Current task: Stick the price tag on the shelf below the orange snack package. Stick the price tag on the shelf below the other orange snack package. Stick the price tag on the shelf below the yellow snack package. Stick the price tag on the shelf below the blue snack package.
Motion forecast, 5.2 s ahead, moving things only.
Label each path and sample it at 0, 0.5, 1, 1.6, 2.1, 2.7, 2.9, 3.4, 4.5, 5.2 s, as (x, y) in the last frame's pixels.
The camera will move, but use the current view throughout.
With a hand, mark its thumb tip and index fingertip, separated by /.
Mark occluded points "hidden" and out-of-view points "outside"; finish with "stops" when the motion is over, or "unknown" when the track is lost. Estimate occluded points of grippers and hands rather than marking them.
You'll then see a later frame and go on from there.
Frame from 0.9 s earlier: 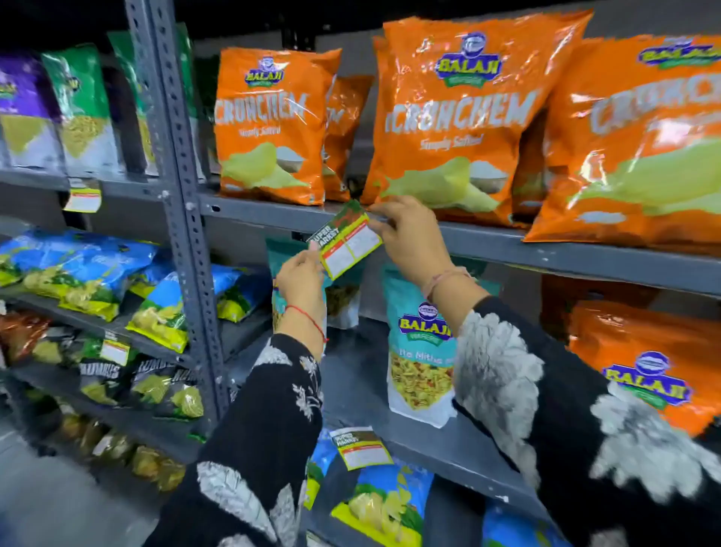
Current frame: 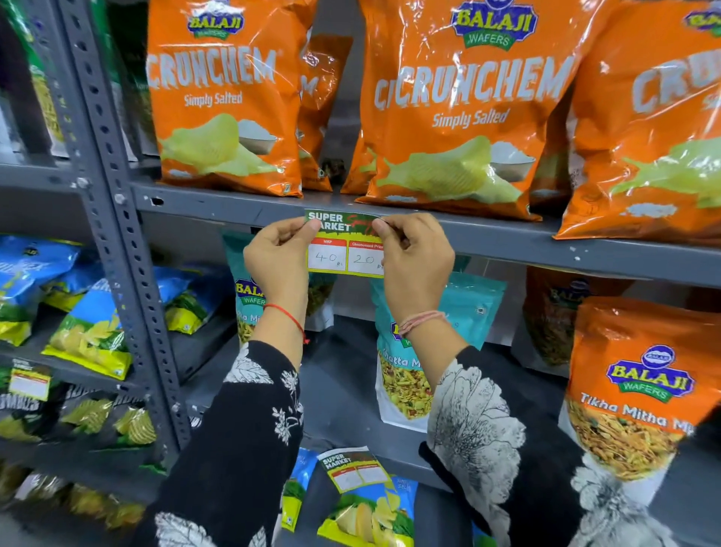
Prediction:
left hand: (317, 219)/(311, 219) (290, 221)/(298, 245) outside outside outside outside outside outside outside (358, 504)/(350, 501)
right hand: (380, 220)/(381, 227) (448, 253)/(455, 263) outside outside outside outside outside outside outside (458, 529)/(444, 496)

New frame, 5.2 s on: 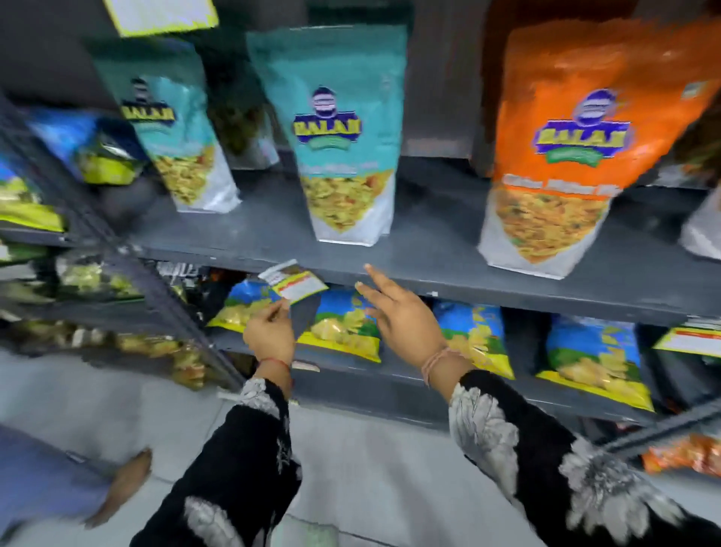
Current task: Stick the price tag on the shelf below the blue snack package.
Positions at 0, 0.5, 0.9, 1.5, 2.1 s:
green and yellow supermarket price tag: (293, 282) (286, 283) (282, 287) (274, 287) (272, 279)
left hand: (289, 304)/(285, 304) (272, 287)/(266, 277) (268, 283)/(268, 282) (253, 276)/(254, 270) (247, 265)/(246, 264)
right hand: (371, 310)/(360, 288) (289, 270)/(293, 257) (292, 270)/(290, 274) (299, 297)/(293, 297) (297, 273)/(297, 277)

